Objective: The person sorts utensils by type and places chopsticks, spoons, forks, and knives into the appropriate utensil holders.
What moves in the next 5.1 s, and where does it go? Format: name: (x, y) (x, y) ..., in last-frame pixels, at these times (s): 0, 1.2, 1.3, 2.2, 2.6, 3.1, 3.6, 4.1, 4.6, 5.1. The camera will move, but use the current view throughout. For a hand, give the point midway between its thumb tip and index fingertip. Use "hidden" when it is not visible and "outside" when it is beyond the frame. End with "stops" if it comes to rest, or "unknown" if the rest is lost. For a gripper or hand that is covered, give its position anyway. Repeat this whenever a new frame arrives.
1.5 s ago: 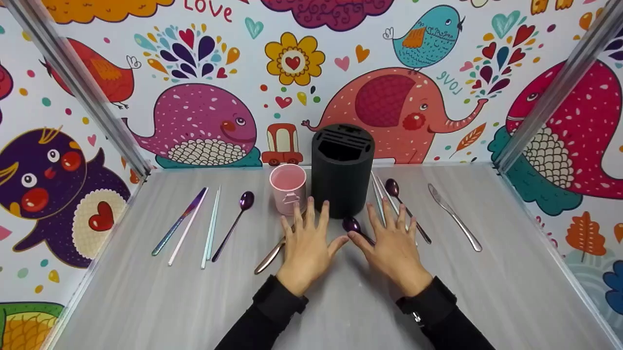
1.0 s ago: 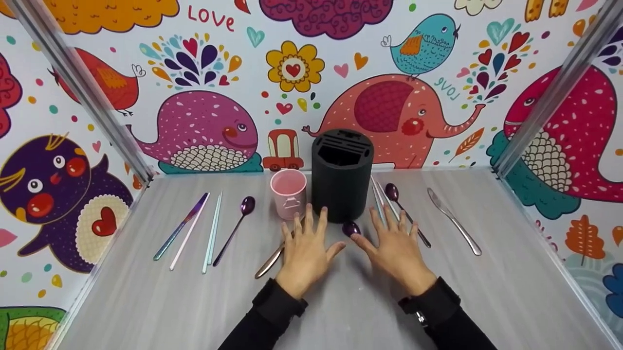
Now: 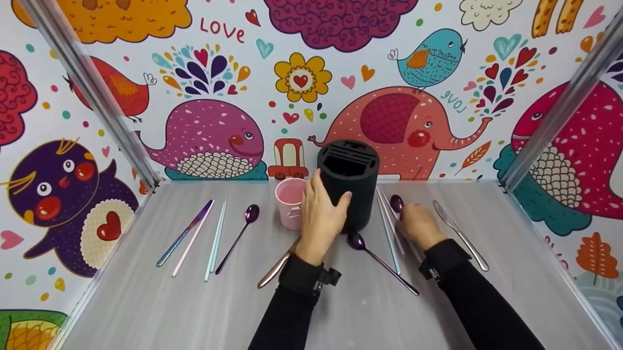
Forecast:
pale green chopstick: (401, 225) (410, 137) (403, 135) (366, 162) (362, 162) (365, 157) stops
pink chopstick: (391, 222) (391, 222) (391, 222) (391, 222) (391, 222) (391, 222) (391, 222) (384, 217) (391, 211) (412, 177)
right hand: (405, 229) (406, 147) (398, 143) (366, 177) (364, 178) (406, 192) (402, 227) (393, 232) (398, 233) (403, 197)

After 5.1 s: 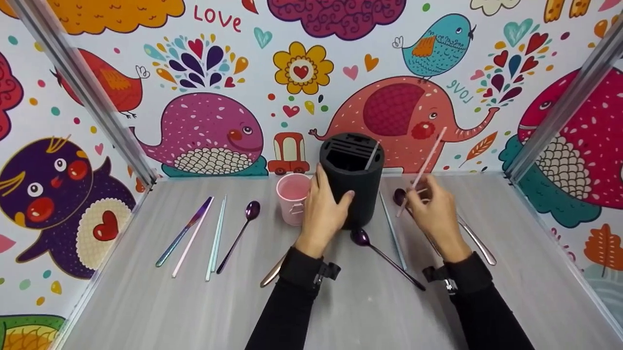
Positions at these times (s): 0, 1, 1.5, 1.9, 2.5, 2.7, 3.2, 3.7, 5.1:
pink chopstick: (422, 172) (392, 140) (383, 150) (377, 148) stops
purple long-handled spoon: (401, 199) (401, 199) (401, 199) (401, 199) (401, 199) (401, 199) (418, 218) (418, 219) (390, 135)
right hand: (409, 192) (383, 146) (374, 166) (372, 171) (407, 186) (412, 209) (415, 225) (418, 228) (377, 147)

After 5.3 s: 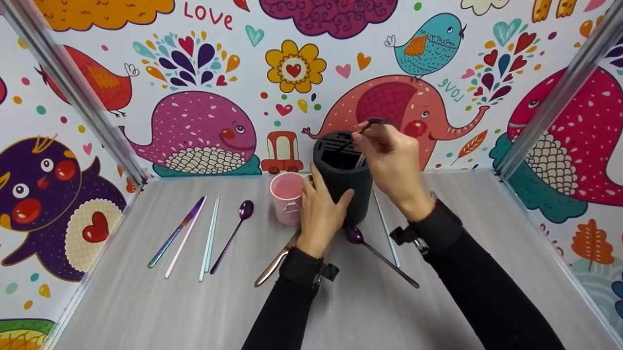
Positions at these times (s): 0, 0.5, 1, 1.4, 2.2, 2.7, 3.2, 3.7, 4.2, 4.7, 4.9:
purple long-handled spoon: (362, 130) (334, 139) (325, 150) (325, 152) (335, 165) (345, 168) stops
light blue chopstick: (386, 230) (386, 230) (386, 230) (386, 230) (386, 230) (386, 230) (386, 230) (386, 230) (388, 227) (392, 215) (392, 189)
right hand: (354, 141) (330, 149) (320, 156) (320, 161) (326, 166) (346, 157) (387, 164) (392, 217) (386, 232) (388, 214) (389, 198)

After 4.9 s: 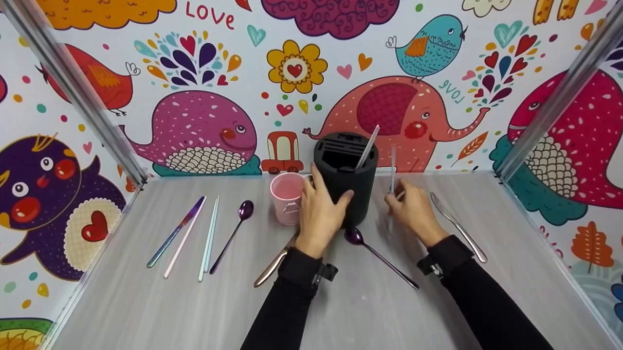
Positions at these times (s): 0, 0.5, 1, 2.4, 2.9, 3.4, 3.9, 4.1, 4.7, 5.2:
light blue chopstick: (392, 190) (422, 132) (401, 128) (366, 153) stops
purple long-handled spoon: (382, 258) (382, 258) (382, 258) (382, 258) (382, 258) (380, 254) (388, 251) (390, 246) (373, 208) (369, 137)
right hand: (389, 199) (405, 142) (391, 134) (370, 171) (376, 210) (371, 253) (376, 251) (382, 244) (372, 206) (361, 148)

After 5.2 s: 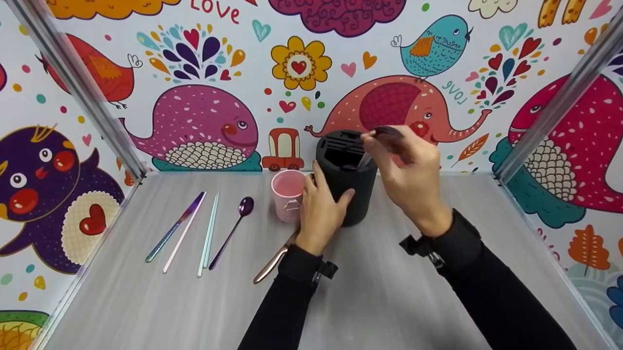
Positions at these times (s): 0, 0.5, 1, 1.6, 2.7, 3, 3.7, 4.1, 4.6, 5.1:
purple long-handled spoon: (375, 135) (342, 139) (330, 150) (332, 163) (336, 164) (336, 164) hidden hidden hidden hidden
silver table knife: (458, 226) (458, 226) (458, 226) (458, 226) (458, 226) (458, 226) (457, 226) (457, 227) (442, 231) (416, 199)
right hand: (366, 146) (339, 148) (328, 158) (326, 174) (389, 182) (419, 195) (462, 237) (459, 237) (441, 237) (416, 212)

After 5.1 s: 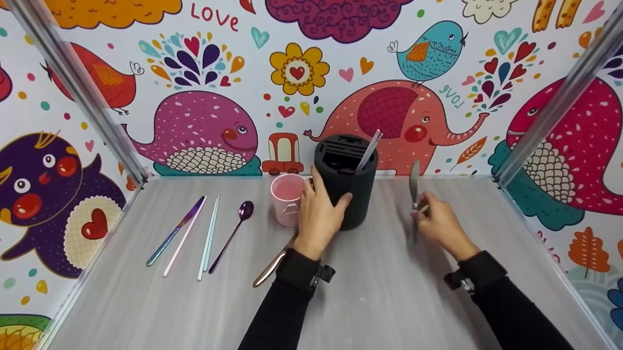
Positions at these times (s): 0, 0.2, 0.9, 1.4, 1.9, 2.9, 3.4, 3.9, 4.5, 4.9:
silver table knife: (415, 202) (408, 199) (367, 206) (321, 186) (297, 187) (275, 185) (269, 192) stops
left hand: (331, 183) (329, 184) (294, 189) (285, 199) (286, 203) (285, 206) (284, 208) (283, 212) (281, 263) (274, 266)
right hand: (415, 215) (405, 210) (363, 218) (317, 194) (297, 190) (296, 209) (318, 241) (338, 246) (352, 233) (343, 243)

